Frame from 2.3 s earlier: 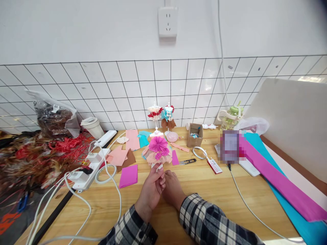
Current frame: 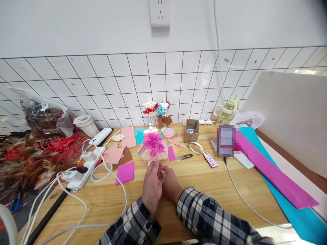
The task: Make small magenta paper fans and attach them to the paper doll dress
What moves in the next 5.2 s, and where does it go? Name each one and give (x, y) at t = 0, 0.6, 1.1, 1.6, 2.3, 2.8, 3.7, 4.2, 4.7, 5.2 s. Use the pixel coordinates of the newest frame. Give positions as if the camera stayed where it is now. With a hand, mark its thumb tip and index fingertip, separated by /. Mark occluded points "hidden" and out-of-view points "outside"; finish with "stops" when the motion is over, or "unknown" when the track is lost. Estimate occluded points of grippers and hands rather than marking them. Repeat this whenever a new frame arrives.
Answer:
small magenta paper fan: hidden hidden hidden hidden hidden (163, 166) (158, 156) stops
right hand: (156, 177)/(155, 175) (157, 175)/(156, 176) (156, 176)/(154, 174) (156, 177)/(155, 177) (157, 178)/(155, 177) (164, 167)/(165, 167) (160, 156)/(163, 155) (160, 155)/(163, 154) (160, 156)/(166, 151) (163, 157)/(163, 155)

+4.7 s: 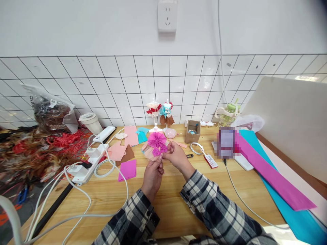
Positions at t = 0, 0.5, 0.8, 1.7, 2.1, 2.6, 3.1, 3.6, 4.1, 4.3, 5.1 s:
paper doll dress on white mini mannequin: (156, 145) (155, 144) (155, 144) (156, 144) (157, 140) (163, 132) stops
small magenta paper fan: (160, 152) (161, 152) (159, 152) (159, 151) (160, 146) (167, 136) stops
magenta paper strip: (173, 152) (173, 152) (173, 152) (173, 152) (173, 152) (173, 152) (173, 152) (171, 156) (165, 160) (165, 167) (167, 162)
left hand: (162, 157)/(160, 158) (158, 157)/(157, 160) (158, 158)/(157, 160) (158, 173)/(159, 167) (159, 164)/(161, 156) (165, 157)/(165, 149) (163, 160)/(164, 153) (163, 167)/(163, 156) (165, 161)/(165, 162) (166, 165)/(165, 167) (163, 166)/(162, 161)
right hand: (162, 154)/(168, 150) (165, 155)/(165, 153) (165, 159)/(160, 153) (173, 165)/(166, 162) (175, 166)/(169, 162) (172, 168)/(166, 164) (177, 162)/(175, 157) (176, 157)/(174, 157) (170, 156)/(168, 157) (169, 160)/(169, 157) (173, 158)/(171, 158)

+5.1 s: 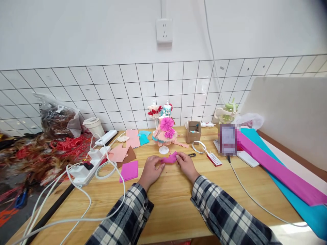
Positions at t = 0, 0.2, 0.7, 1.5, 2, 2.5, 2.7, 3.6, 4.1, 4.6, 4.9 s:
magenta paper strip: (170, 159) (169, 162) (161, 165) (161, 163) (163, 164) (164, 161) stops
black thread snips: (192, 155) (192, 155) (182, 157) (170, 162) stops
right hand: (175, 156)/(173, 157) (172, 159)/(169, 161) (185, 158)/(183, 156) (171, 161)/(169, 167) (172, 158)/(172, 170) (171, 159)/(171, 170) (171, 159)/(171, 170) stops

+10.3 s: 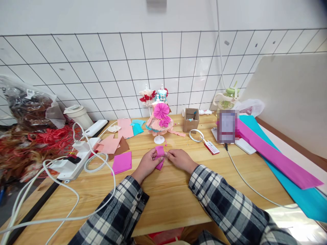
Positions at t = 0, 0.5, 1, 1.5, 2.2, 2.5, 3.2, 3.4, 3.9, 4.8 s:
magenta paper strip: (160, 158) (161, 160) (161, 160) (160, 163) (162, 163) (162, 163) (155, 157) (155, 157) (156, 157) (141, 153)
black thread snips: (166, 156) (165, 156) (165, 156) (165, 158) (166, 156) (166, 157) (172, 150) stops
left hand: (166, 159)/(164, 151) (166, 160)/(164, 148) (166, 160)/(162, 146) (165, 160)/(162, 145) (165, 159)/(160, 143) (165, 160)/(161, 143) (159, 156)/(156, 143) (159, 156)/(156, 143) (160, 156)/(157, 143) (140, 144)/(136, 137)
right hand: (164, 153)/(168, 160) (164, 154)/(166, 160) (165, 152)/(168, 163) (164, 152)/(169, 163) (165, 151)/(167, 160) (165, 151)/(166, 159) (214, 129)/(233, 125) (220, 130)/(246, 128) (217, 131)/(236, 126) (177, 155)/(173, 149)

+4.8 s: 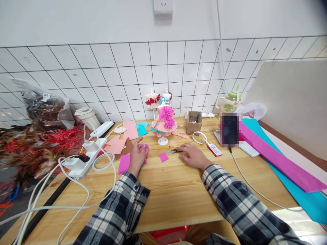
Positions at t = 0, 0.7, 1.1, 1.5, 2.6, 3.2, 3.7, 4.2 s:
small magenta paper square: (163, 157) (164, 156) (169, 155) (171, 153) stops
thin white tape ring: (199, 137) (199, 137) (199, 137) (200, 136) (181, 144) stops
red and white glue bottle: (215, 150) (215, 150) (215, 150) (214, 148) (212, 145) (185, 152) (186, 156) (179, 161)
left hand: (145, 144)/(141, 138) (165, 161)/(165, 160) (169, 166)/(169, 162) (148, 147)/(149, 146) (155, 150)/(156, 151) (167, 157)/(171, 150) (171, 162)/(172, 165) (170, 163)/(172, 167)
right hand: (181, 155)/(177, 150) (167, 159)/(167, 159) (172, 157)/(172, 158) (201, 140)/(200, 139) (209, 146)/(214, 137) (184, 156)/(179, 140) (184, 159)/(177, 149) (175, 163)/(172, 161)

